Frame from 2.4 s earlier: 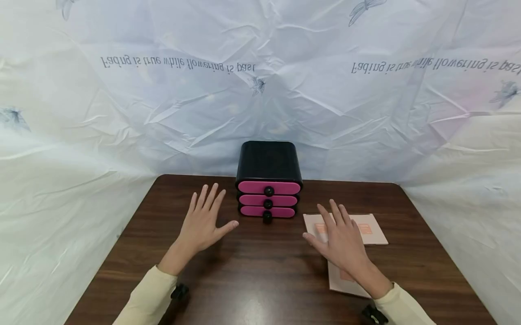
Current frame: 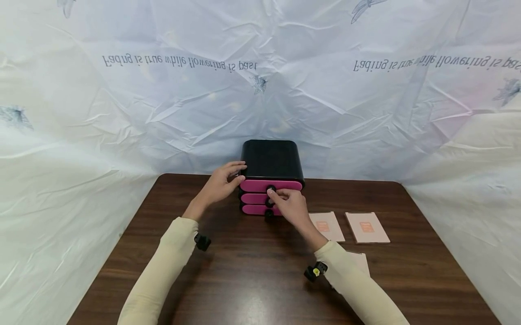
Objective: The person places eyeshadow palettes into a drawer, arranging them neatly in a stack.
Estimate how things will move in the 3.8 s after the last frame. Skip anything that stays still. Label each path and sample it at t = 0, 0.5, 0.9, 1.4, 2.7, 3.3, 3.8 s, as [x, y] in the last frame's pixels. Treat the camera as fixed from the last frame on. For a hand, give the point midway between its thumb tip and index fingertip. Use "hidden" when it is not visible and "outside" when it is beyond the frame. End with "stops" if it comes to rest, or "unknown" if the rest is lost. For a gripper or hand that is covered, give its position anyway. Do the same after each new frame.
pink drawer with black knob: [271, 186] [271, 187] [271, 192] [271, 197] [273, 209] stops
right hand: [270, 194] [270, 196] [270, 202] [270, 214] [273, 243] [272, 250] [277, 255]

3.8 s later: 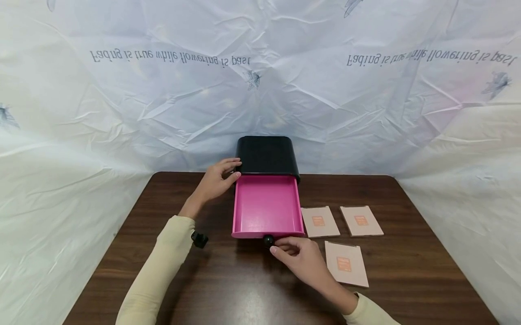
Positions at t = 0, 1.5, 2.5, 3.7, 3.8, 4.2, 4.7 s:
pale pink eyeshadow palette: [345, 264] [345, 264] [344, 263] [341, 229] [339, 224] [328, 210] [300, 199]
right hand: [273, 251] [357, 260] [356, 267] [355, 234] [353, 230] [343, 215] [314, 203]

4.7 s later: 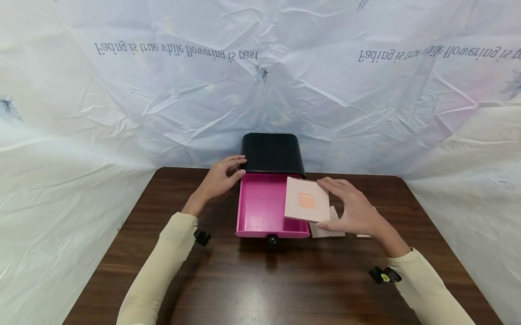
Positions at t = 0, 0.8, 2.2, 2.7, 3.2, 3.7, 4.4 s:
pale pink eyeshadow palette: [307, 200] [271, 201] [260, 208] [260, 208] [265, 216] stops
right hand: [321, 204] [283, 203] [270, 208] [271, 209] [272, 207] [292, 196] [348, 197]

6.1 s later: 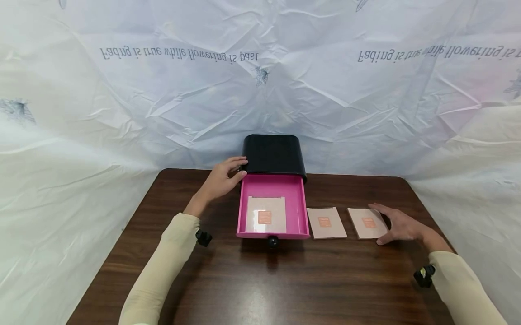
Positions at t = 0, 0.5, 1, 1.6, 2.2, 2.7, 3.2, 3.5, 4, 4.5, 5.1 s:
pale pink eyeshadow palette: [370, 223] [369, 223] [369, 221] [369, 205] [346, 192] [311, 195] [278, 200] [270, 205] [266, 206] [265, 208] [264, 213]
right hand: [376, 225] [378, 228] [379, 225] [379, 208] [357, 197] [320, 200] [288, 203] [278, 208] [275, 208] [273, 210] [278, 205]

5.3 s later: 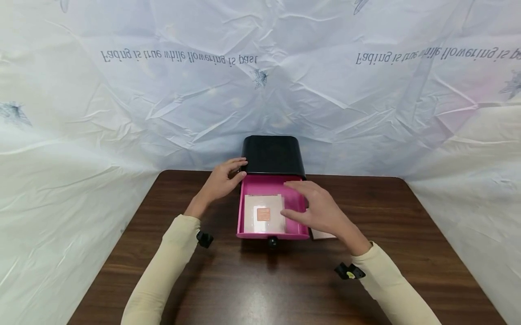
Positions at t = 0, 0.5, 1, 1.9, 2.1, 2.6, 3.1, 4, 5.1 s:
pale pink eyeshadow palette: [323, 234] [323, 234] [323, 234] [323, 234] [323, 234] [326, 222] [327, 221] [334, 203] [320, 191]
right hand: [286, 200] [319, 197] [333, 206] [334, 224] [335, 225] [334, 226] [336, 224] [345, 209] [331, 198]

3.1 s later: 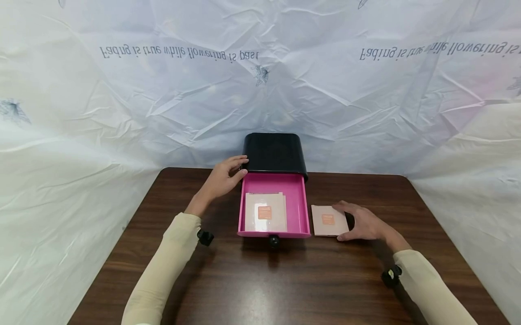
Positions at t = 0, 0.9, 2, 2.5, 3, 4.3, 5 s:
pale pink eyeshadow palette: [329, 220] [336, 203] [322, 191] [294, 197] [272, 200] [265, 203] [265, 206]
right hand: [338, 223] [346, 207] [333, 196] [304, 202] [282, 206] [275, 208] [283, 205]

